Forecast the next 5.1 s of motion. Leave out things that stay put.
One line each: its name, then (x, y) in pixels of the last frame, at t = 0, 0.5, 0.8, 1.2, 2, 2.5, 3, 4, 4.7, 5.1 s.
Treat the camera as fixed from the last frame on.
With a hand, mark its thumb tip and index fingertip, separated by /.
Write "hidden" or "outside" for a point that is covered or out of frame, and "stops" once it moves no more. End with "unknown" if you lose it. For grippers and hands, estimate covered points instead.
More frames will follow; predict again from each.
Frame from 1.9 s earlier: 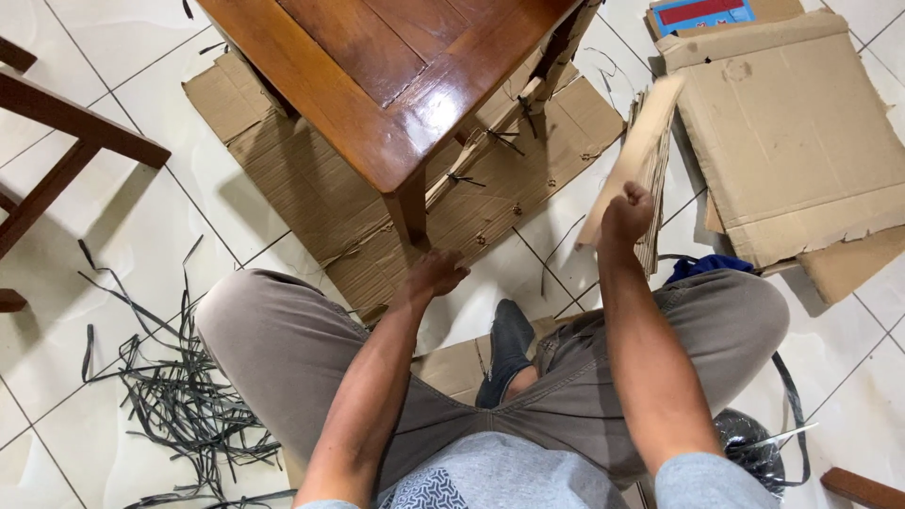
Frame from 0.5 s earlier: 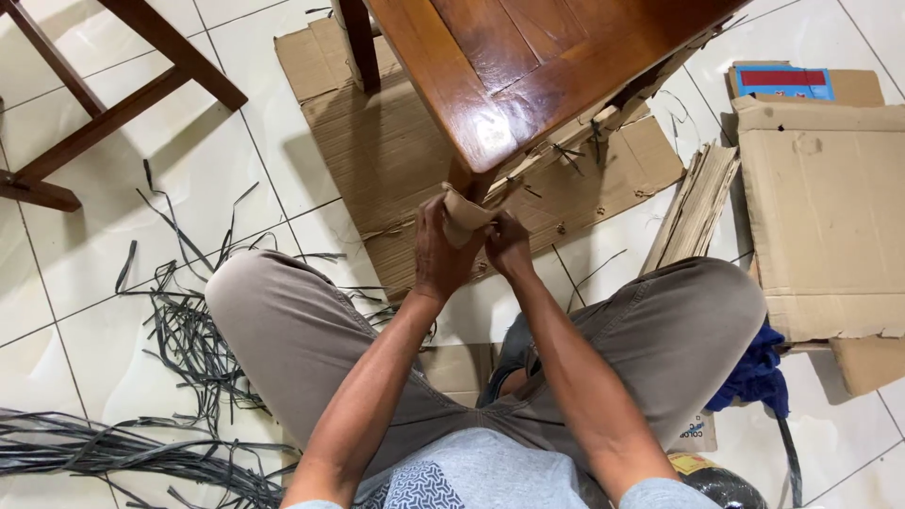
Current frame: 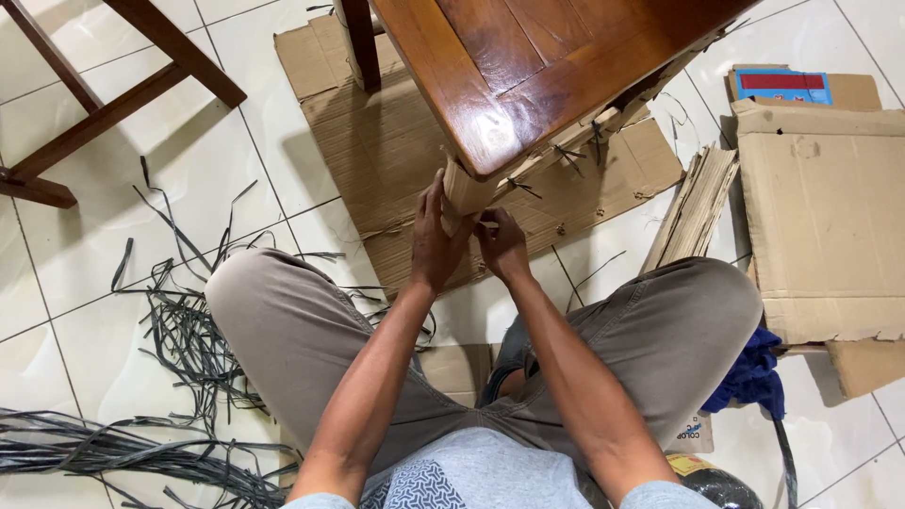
folded brown cardboard strip: (462, 195) (463, 199) (465, 201) (466, 204) (464, 215) (452, 199) stops
short black plastic tie string: hidden hidden hidden hidden hidden hidden (372, 304) (362, 292) (396, 271) (406, 276)
left hand: (477, 216)/(442, 172) (481, 216)/(447, 172) (482, 220)/(447, 174) (479, 228)/(442, 183) (448, 237)/(424, 201) (403, 261)/(388, 237) (358, 289)/(344, 280) (333, 266)/(313, 256) (415, 279)/(418, 278) (420, 286)/(416, 285)
right hand: (477, 226)/(480, 217) (479, 218)/(488, 206) (473, 235)/(484, 214) (477, 245)/(479, 229) (467, 285)/(475, 273) (422, 298)/(423, 290) (392, 306)/(389, 299) (399, 307)/(399, 302) (387, 245)/(389, 248) (396, 258)/(398, 264)

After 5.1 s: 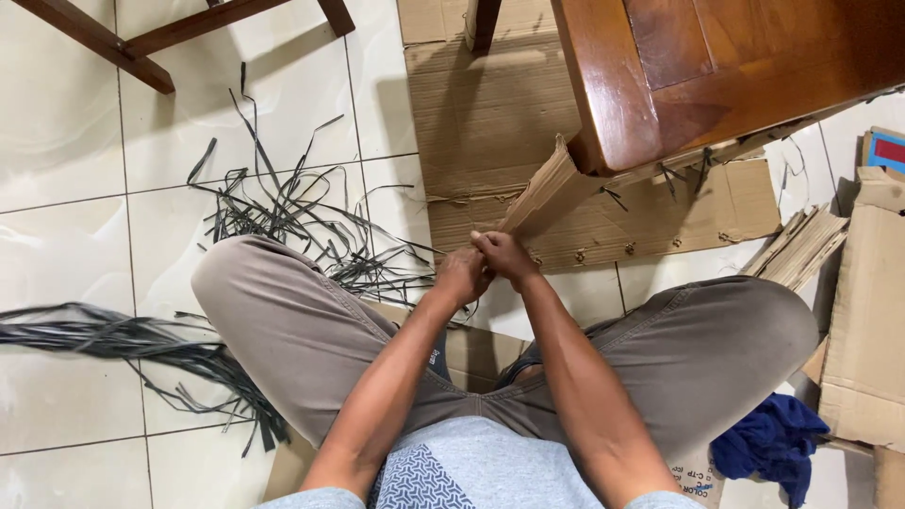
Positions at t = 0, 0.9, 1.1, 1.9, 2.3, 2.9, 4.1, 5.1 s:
folded brown cardboard strip: (544, 195) (544, 195) (544, 195) (544, 195) (544, 195) (544, 195) (544, 195) (571, 188)
short black plastic tie string: (478, 257) (477, 246) (465, 257) (463, 266) (435, 255) (446, 258) (498, 246) (632, 200)
left hand: (489, 272)/(484, 269) (474, 236)/(472, 240) (442, 221)/(451, 221) (451, 260)/(443, 262) (390, 216)/(372, 220) (368, 204)/(368, 198) (499, 259)/(501, 252) (604, 212)/(581, 153)
right hand: (475, 237)/(473, 244) (482, 241)/(481, 231) (479, 267)/(473, 259) (480, 267)/(475, 266) (473, 267)/(471, 264) (470, 267)/(467, 265) (500, 220)/(501, 219) (642, 205)/(636, 211)

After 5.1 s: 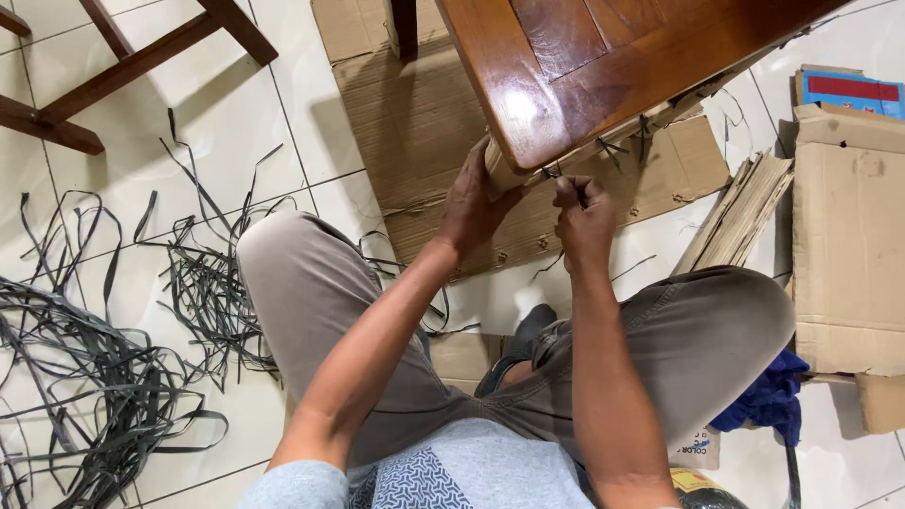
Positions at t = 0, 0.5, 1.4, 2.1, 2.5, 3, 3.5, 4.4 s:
short black plastic tie string: (553, 175) (555, 175) (539, 189) hidden hidden hidden hidden hidden
left hand: (528, 192)/(495, 137) (527, 195)/(501, 146) (530, 187)/(504, 130) (516, 196)/(494, 130) (494, 166)/(509, 139) (488, 129)/(493, 121) (508, 162)/(503, 124) (506, 161)/(511, 141)
right hand: (563, 179)/(559, 186) (557, 168)/(559, 172) (500, 189)/(529, 164) (487, 188)/(528, 146) (484, 193)/(521, 150) (490, 191)/(522, 138) (515, 198)/(548, 142) (562, 169)/(567, 176)

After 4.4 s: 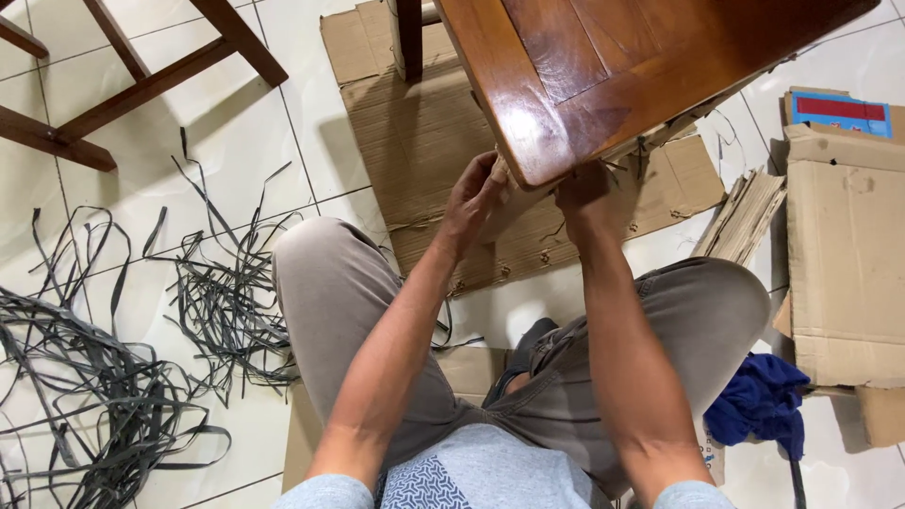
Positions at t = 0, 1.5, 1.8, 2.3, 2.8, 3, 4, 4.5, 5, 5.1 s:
short black plastic tie string: hidden (475, 174) (496, 177) (508, 190) (505, 204) stops
left hand: (502, 173)/(506, 153) (493, 169)/(488, 159) (494, 180)/(490, 181) (504, 195)/(503, 201) (509, 208)/(505, 204) (503, 213)/(498, 211) (506, 220)/(507, 216) (502, 223)/(505, 215) (502, 213)/(500, 213) (501, 213)/(500, 211)
right hand: (556, 179)/(562, 186) (539, 191)/(541, 186) (541, 190)/(545, 184) (537, 194)/(533, 201) (510, 222)/(504, 219) (511, 234)/(501, 230) (510, 203)/(509, 201) (524, 209)/(509, 210) (510, 211)/(510, 213) (516, 211)/(512, 207)

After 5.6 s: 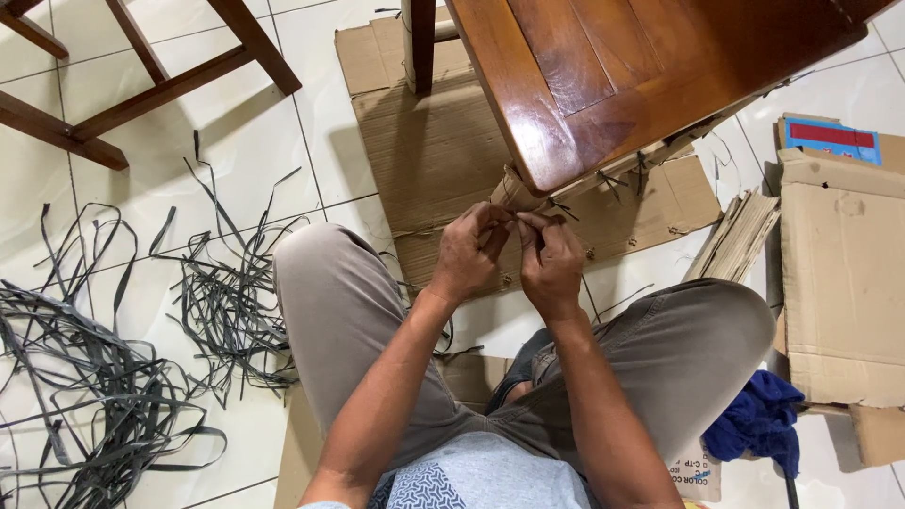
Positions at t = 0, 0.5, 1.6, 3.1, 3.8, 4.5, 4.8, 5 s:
short black plastic tie string: (512, 215) (510, 215) (514, 208) stops
left hand: (510, 222)/(508, 219) (510, 218)/(506, 219) (513, 209)/(509, 210) (500, 194)/(499, 196) (497, 192)/(499, 196) (494, 183)/(495, 188) (498, 192)/(499, 199) (503, 202)/(505, 205)
right hand: (526, 225)/(521, 216) (521, 224)/(518, 220) (519, 214)/(521, 213) (539, 215)/(545, 215) (564, 197)/(557, 204) (565, 196)/(553, 204) (552, 211)/(544, 194) (550, 217)/(546, 194)

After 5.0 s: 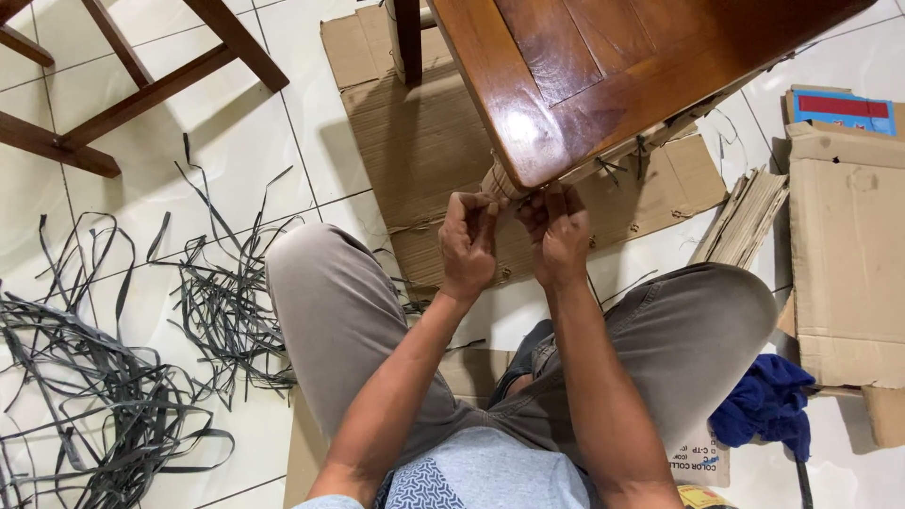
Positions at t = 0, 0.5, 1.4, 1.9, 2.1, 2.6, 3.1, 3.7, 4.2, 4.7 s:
right hand: (543, 213)/(538, 189) (520, 219)/(527, 210) (511, 212)/(506, 200) (512, 207)/(509, 197) (509, 207)/(507, 199) (513, 212)/(508, 202) (518, 212)/(526, 208) (510, 213)/(508, 202) (515, 208)/(513, 198) (510, 211)/(511, 207)

